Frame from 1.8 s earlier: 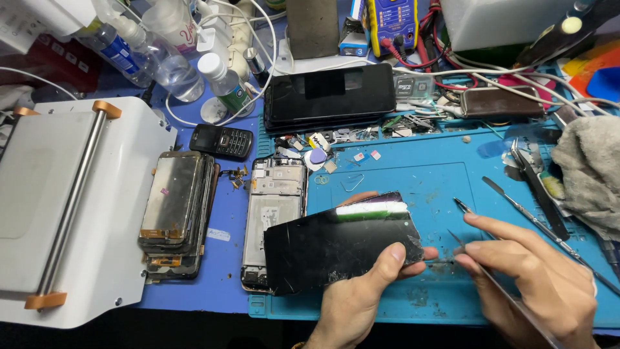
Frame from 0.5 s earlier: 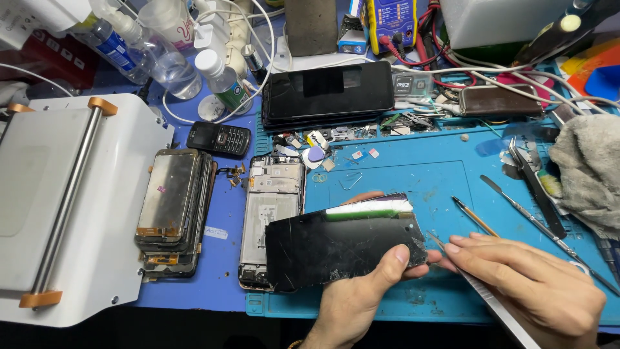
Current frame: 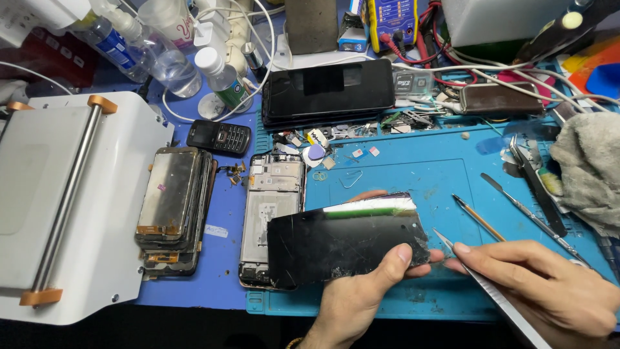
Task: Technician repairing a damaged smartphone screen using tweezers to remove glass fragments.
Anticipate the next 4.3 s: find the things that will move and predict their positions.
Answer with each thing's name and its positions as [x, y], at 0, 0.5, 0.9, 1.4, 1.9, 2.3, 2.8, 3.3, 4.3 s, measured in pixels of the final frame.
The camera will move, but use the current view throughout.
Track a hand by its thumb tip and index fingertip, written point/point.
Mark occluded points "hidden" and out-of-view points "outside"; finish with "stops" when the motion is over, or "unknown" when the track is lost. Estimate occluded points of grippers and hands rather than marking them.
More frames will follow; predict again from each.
cracked black phone screen: [348, 239] [346, 239] [342, 235] [345, 234] [351, 232] [353, 231] [356, 233] stops
steel scalpel with flat ribbed handle: [494, 292] [480, 282] [523, 294] [514, 292] [530, 275] [528, 221] [516, 215] stops
left hand: [406, 248]/[393, 201] [401, 244]/[382, 192] [401, 244]/[383, 192] [405, 248]/[393, 195] [409, 247]/[400, 196] [410, 251]/[405, 198] [411, 254]/[410, 203] stops
right hand: [493, 295]/[465, 254] [450, 244]/[448, 224] [465, 236]/[476, 232] [495, 295]/[500, 269] [517, 287]/[527, 266] [503, 215]/[518, 210] [490, 208]/[505, 210] [486, 205]/[496, 214] [492, 208]/[503, 211]

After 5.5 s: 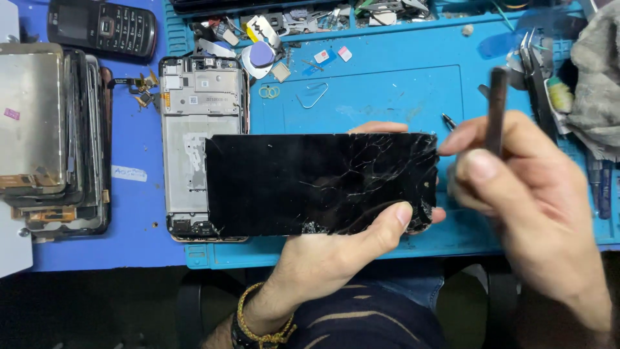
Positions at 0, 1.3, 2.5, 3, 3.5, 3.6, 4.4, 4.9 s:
steel scalpel with flat ribbed handle: [492, 136] hidden [535, 134] [535, 134] [536, 129] [538, 127] [539, 128] [540, 146]
left hand: [406, 209]/[400, 133] [397, 207]/[393, 129] [399, 216]/[399, 132] [400, 215]/[399, 132] [396, 216]/[398, 135] [397, 217]/[401, 135] [397, 215]/[398, 134] [400, 213]/[395, 131]
right hand: [473, 161]/[460, 150] [557, 131]/[514, 137] [519, 129]/[533, 129] [517, 129]/[536, 123] [516, 127]/[531, 124] [514, 127]/[525, 129] [515, 127]/[532, 127] [523, 139]/[538, 131]

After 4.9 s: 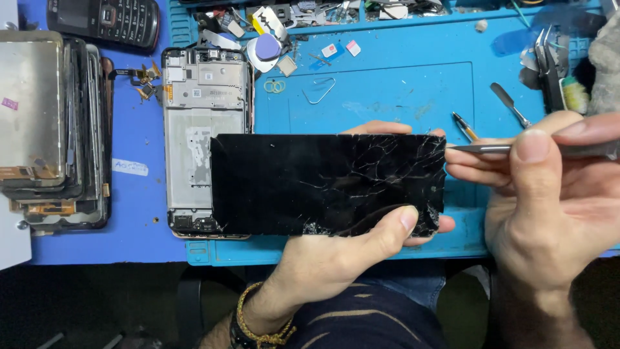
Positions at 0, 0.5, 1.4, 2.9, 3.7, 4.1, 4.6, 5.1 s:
left hand: [407, 216]/[404, 131] [405, 220]/[408, 137] [401, 223]/[407, 134] [403, 226]/[414, 142] [402, 224]/[409, 137] stops
right hand: [536, 142]/[553, 134] [534, 137]/[551, 137] [549, 152]/[552, 141] [535, 140]/[550, 140] stops

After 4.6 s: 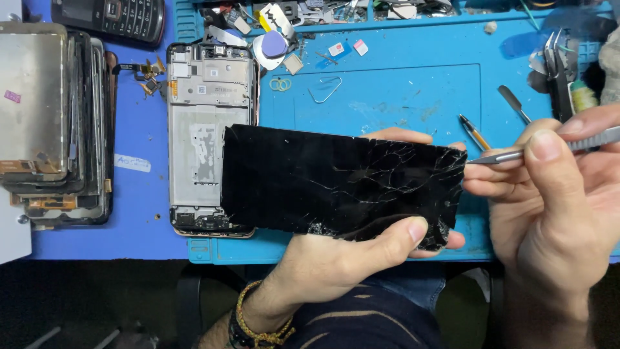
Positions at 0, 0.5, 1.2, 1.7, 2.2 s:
right hand: [542, 146]/[563, 145] [542, 147]/[560, 144] [542, 143]/[557, 142] [537, 142]/[551, 140] [540, 149]/[557, 145]

